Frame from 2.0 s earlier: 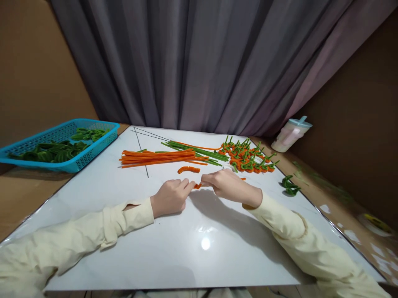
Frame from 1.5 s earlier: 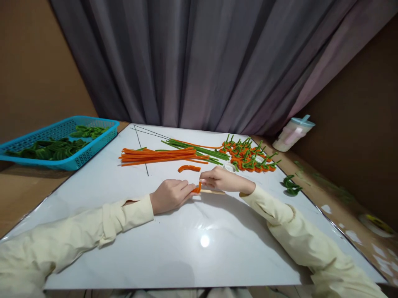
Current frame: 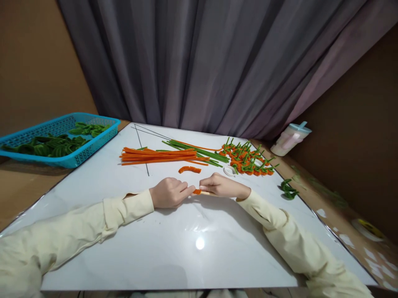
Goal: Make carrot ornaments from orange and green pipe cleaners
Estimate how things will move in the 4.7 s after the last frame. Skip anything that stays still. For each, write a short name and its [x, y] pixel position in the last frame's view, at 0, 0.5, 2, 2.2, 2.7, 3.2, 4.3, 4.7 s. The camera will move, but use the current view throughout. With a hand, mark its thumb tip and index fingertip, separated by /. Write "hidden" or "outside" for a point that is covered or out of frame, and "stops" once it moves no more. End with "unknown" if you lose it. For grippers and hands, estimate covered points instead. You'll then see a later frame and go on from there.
orange pipe cleaner: [197, 191] [192, 187] [204, 187] [205, 187] [205, 190] [195, 171] [197, 180] [197, 182]
thin wooden stick: [203, 193] [203, 189] hidden hidden hidden [197, 178] [194, 184] [196, 187]
left hand: [187, 191]/[193, 189] [184, 189]/[204, 185] [186, 181]/[191, 176] [186, 182]/[191, 177] [190, 183]/[188, 180] [190, 182]/[186, 181] [189, 185]/[190, 183] [192, 188]/[194, 186]
right hand: [199, 189]/[209, 194] [199, 188]/[203, 195] [196, 181]/[193, 188] [197, 183]/[194, 189] [197, 185]/[194, 194] [202, 184]/[186, 177] [207, 178]/[195, 176] [205, 179]/[194, 178]

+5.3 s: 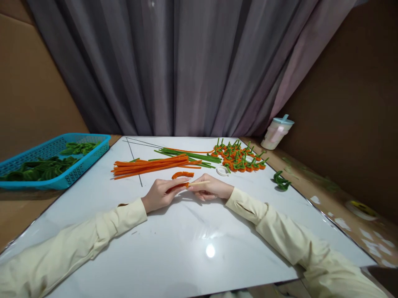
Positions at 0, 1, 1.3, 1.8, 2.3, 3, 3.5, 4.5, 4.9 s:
orange pipe cleaner: [187, 185] [191, 193] [196, 191] [194, 186] [187, 180] [188, 185] [188, 183] [181, 188] [182, 184]
left hand: [183, 188]/[188, 180] [181, 187]/[185, 179] [183, 189]/[186, 181] [184, 189]/[183, 184] [183, 186]/[183, 182] [184, 189]/[182, 188] [184, 189]/[184, 190] [185, 191]/[183, 189] [182, 185]/[186, 180]
right hand: [189, 188]/[191, 197] [189, 192]/[183, 198] [192, 190]/[187, 197] [191, 184]/[196, 198] [194, 178]/[182, 185] [200, 180]/[185, 182] [199, 184]/[186, 180] [190, 187]/[185, 188] [189, 187]/[183, 188]

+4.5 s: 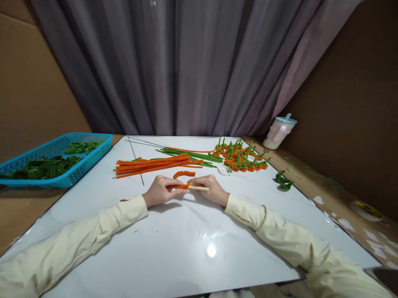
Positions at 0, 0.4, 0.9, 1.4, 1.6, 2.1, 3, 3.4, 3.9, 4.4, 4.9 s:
orange pipe cleaner: [182, 187] [184, 183] [187, 182] [188, 183] [189, 183] [187, 181] [188, 192] [189, 186] [188, 178] [190, 187] [197, 197]
thin wooden stick: [190, 188] [190, 183] [189, 181] [190, 183] [190, 183] [191, 187] [193, 195] [193, 185] [189, 177] [195, 187] [201, 199]
left hand: [186, 190]/[184, 188] [184, 184]/[188, 179] [184, 183]/[187, 179] [182, 185]/[189, 180] [182, 185]/[188, 179] [182, 184]/[185, 180] [186, 196]/[183, 191] [180, 187]/[190, 182] [180, 181]/[186, 175] [183, 189]/[191, 185] [189, 199]/[195, 196]
right hand: [191, 186]/[187, 187] [190, 186]/[185, 187] [191, 189]/[194, 195] [191, 191]/[195, 194] [191, 190]/[195, 193] [193, 183]/[189, 180] [188, 188]/[182, 186] [187, 188]/[182, 190] [190, 183]/[191, 190] [195, 182]/[198, 188] [194, 192]/[200, 201]

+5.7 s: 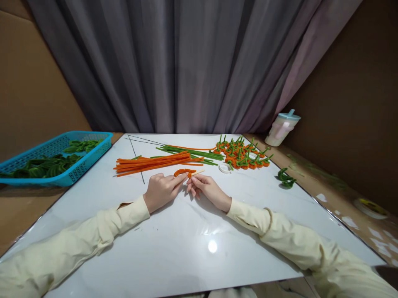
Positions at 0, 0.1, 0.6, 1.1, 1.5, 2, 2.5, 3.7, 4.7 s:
orange pipe cleaner: [189, 176] [189, 177] [189, 177] [189, 178] [188, 179] [188, 178] [191, 183] [192, 186] [191, 188]
left hand: [182, 180]/[186, 175] [182, 182]/[187, 175] [180, 182]/[188, 176] [179, 182]/[189, 178] [182, 183]/[188, 178] [184, 180]/[186, 178] [188, 181]/[192, 183] [189, 184]/[192, 188] [184, 189]/[186, 189]
right hand: [190, 177]/[188, 184] [189, 178]/[188, 184] [192, 173]/[189, 184] [190, 173]/[189, 185] [189, 180]/[192, 189] [189, 187]/[188, 179] [195, 182]/[191, 183] [186, 189]/[196, 190] [186, 194]/[196, 192]

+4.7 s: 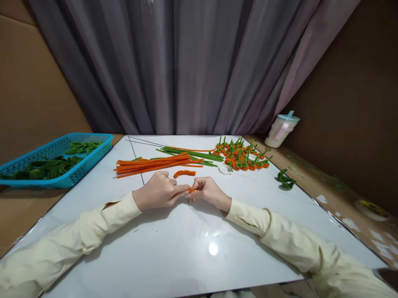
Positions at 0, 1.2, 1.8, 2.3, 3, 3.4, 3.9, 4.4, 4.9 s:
orange pipe cleaner: [191, 190] [169, 163] [172, 167] [174, 162] [174, 168] [174, 170] hidden hidden hidden
left hand: [184, 190]/[186, 190] [174, 133]/[182, 152] [183, 145]/[189, 158] [182, 140]/[189, 142] [181, 150]/[184, 162] [181, 159]/[184, 169] [180, 167]/[183, 179] [180, 167]/[185, 175] [181, 168]/[179, 177]
right hand: [185, 196]/[196, 193] [168, 174]/[172, 175] [169, 176]/[166, 179] [170, 172]/[167, 176] [170, 173]/[168, 178] [170, 174]/[168, 179] stops

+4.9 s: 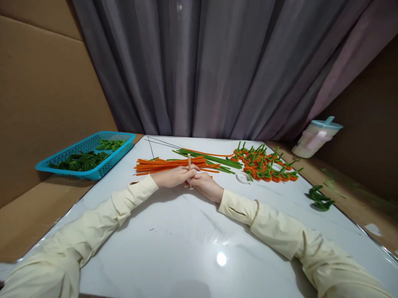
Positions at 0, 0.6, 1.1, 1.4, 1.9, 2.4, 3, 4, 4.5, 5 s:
right hand: [186, 181]/[186, 183] [186, 181]/[186, 183] [187, 182]/[187, 183] [187, 182]/[187, 184] [187, 182]/[187, 184] [187, 182]/[186, 182] [191, 179]/[187, 179] [189, 186]/[188, 183] [189, 188]/[188, 181] [190, 189]/[188, 178]

